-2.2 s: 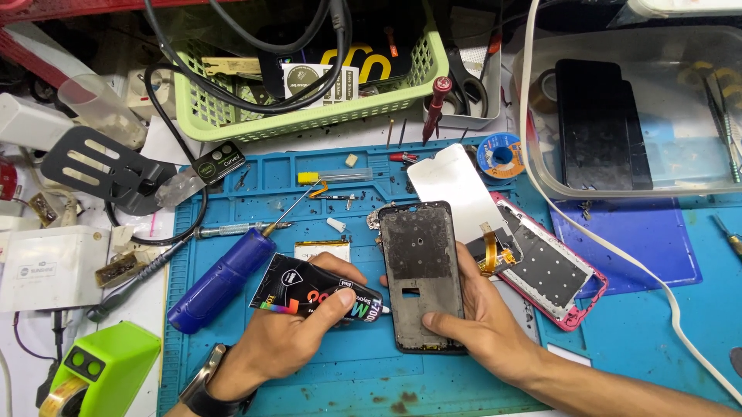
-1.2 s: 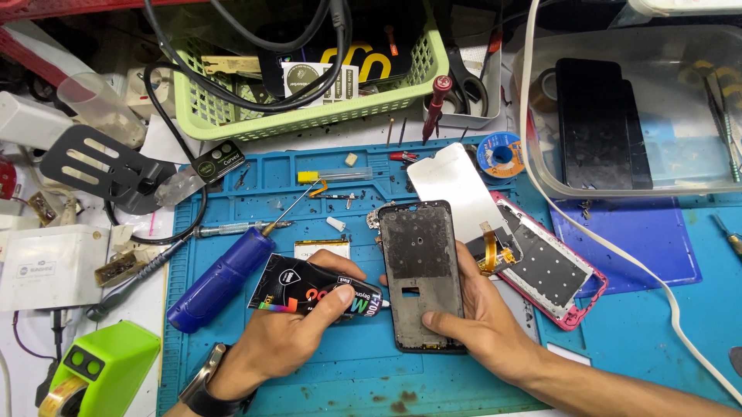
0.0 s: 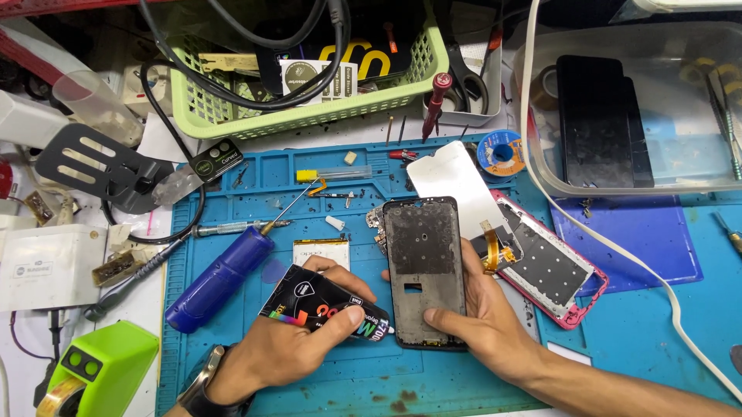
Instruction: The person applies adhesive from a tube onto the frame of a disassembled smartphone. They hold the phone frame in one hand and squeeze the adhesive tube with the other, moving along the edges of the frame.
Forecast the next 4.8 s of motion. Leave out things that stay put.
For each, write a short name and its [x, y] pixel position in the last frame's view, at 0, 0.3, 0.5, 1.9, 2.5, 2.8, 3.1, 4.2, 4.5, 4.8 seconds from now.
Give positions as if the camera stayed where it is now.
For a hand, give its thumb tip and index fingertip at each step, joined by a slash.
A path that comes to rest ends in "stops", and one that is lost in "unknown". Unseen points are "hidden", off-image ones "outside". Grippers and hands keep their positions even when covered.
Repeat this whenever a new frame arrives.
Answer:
left hand: [357, 307]/[371, 302] [366, 318]/[365, 300] [366, 322]/[375, 312] [365, 317]/[372, 308] [362, 310]/[374, 303] [359, 305]/[373, 296] [359, 307]/[373, 297] [357, 302]/[372, 297] [357, 305]/[373, 295] [355, 297]/[369, 293]

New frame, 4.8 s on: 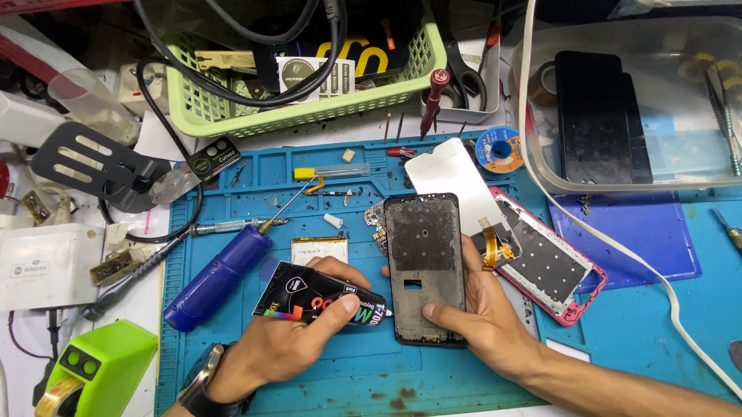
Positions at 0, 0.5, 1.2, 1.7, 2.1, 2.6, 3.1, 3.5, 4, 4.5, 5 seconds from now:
black smartphone frame: [424, 268] [447, 254] [455, 256] [488, 228] stops
left hand: [353, 295]/[368, 290] [353, 301]/[365, 296] [336, 283]/[347, 268] [346, 276]/[351, 261] [358, 283]/[363, 259] [359, 286]/[366, 259] [359, 285]/[366, 260] [356, 282]/[364, 257] stops
right hand: [418, 305]/[417, 239] [430, 289]/[454, 215] [436, 291]/[432, 272] [460, 260]/[454, 234] [463, 259]/[459, 231] [463, 260]/[460, 230] [464, 258]/[462, 227] [463, 258]/[461, 228] [464, 258]/[462, 226] [463, 258]/[463, 227] [463, 259]/[455, 226]

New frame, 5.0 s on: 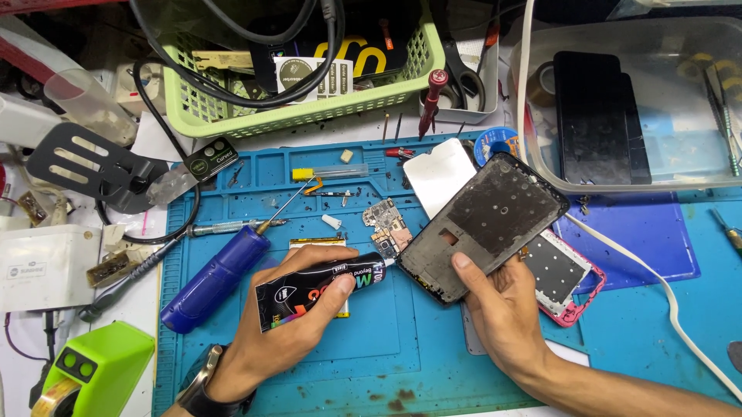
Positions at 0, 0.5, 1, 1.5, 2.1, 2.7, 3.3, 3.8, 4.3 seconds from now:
black adhesive tube: [318, 287] [320, 290] [325, 294] [335, 308] [300, 285] [316, 287] stops
black smartphone frame: [483, 228] [482, 229] [482, 229] [482, 230] [490, 263] stops
left hand: [350, 281]/[359, 258] [354, 284]/[360, 259] [356, 287]/[364, 263] [368, 305]/[375, 275] [331, 278]/[340, 262] [345, 279]/[354, 264] stops
right hand: [461, 260]/[453, 227] [461, 259]/[454, 230] [460, 259]/[452, 230] [455, 263]/[447, 235] [449, 269]/[454, 244] [453, 264]/[455, 234] stops

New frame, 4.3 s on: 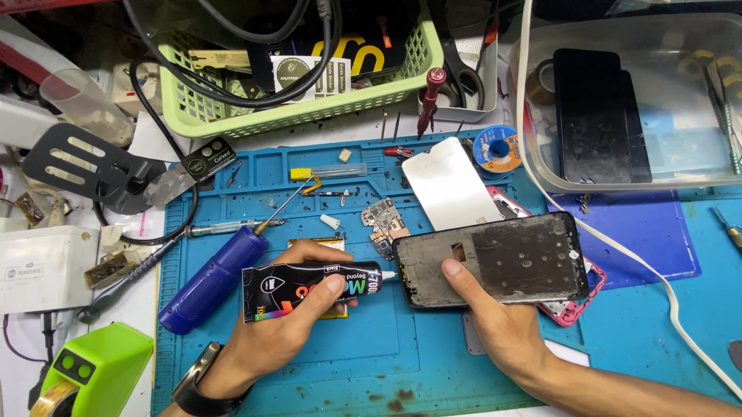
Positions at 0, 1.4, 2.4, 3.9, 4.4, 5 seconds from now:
black adhesive tube: [311, 288] [308, 286] [311, 287] [326, 305] [330, 308] [324, 303]
left hand: [340, 279]/[348, 266] [339, 274]/[346, 257] [341, 279]/[348, 262] [355, 301]/[368, 286] [360, 306]/[370, 289] [353, 298]/[365, 285]

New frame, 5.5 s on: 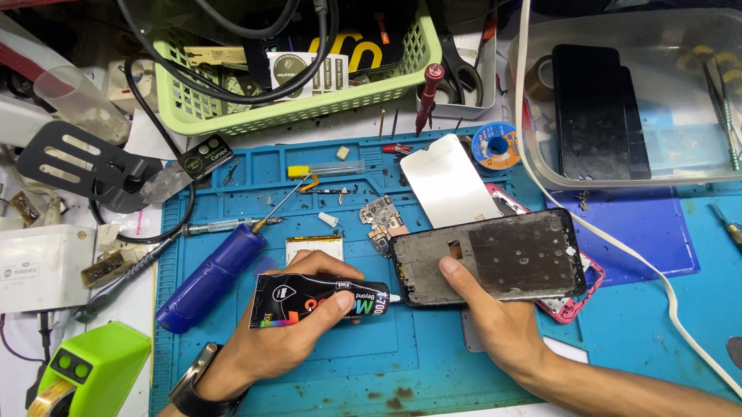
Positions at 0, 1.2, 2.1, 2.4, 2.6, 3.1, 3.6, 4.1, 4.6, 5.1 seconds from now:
black adhesive tube: [320, 301] [318, 298] [315, 294] [313, 293] [311, 291] [308, 289] [307, 286] [274, 269] [298, 308] [286, 295]
black smartphone frame: [488, 258] [487, 259] [487, 259] [486, 259] [487, 259] [486, 260] [486, 259] [488, 259] [452, 248] [448, 251]
left hand: [350, 293]/[361, 283] [347, 289]/[358, 279] [345, 287]/[356, 276] [342, 283]/[354, 272] [340, 282]/[351, 269] [337, 280]/[348, 267] [336, 277]/[345, 263] [294, 259]/[312, 245] [315, 310]/[342, 308] [301, 295]/[330, 293]
right hand: [448, 263]/[450, 237] [448, 264]/[451, 238] [448, 263]/[452, 235] [448, 263]/[449, 235] [448, 264]/[450, 236] [447, 264]/[448, 235] [447, 264]/[449, 238] [458, 261]/[461, 231] [477, 276]/[435, 226] [504, 283]/[429, 227]

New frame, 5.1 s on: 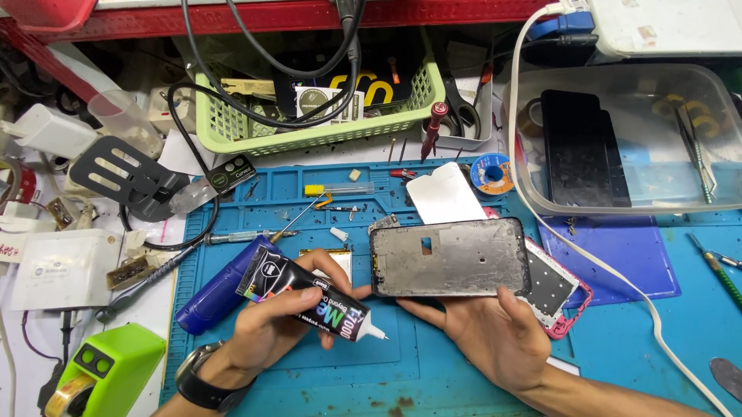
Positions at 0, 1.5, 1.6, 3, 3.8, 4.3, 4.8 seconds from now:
black adhesive tube: [305, 293] [283, 267] [284, 267] [290, 298] [300, 274] [306, 281] [309, 283]
black smartphone frame: [450, 258] [419, 272] [415, 276] [412, 323] [451, 314] stops
left hand: [319, 292]/[343, 294] [291, 255]/[319, 258] [293, 256]/[319, 258] [295, 296]/[328, 299] [325, 265]/[337, 256] [332, 272]/[344, 272] [334, 273]/[346, 271]
right hand: [499, 285]/[433, 238] [519, 277]/[414, 249] [515, 276]/[421, 267] [422, 305]/[414, 241] [463, 269]/[388, 273] [461, 284]/[386, 294] [460, 285]/[386, 297]

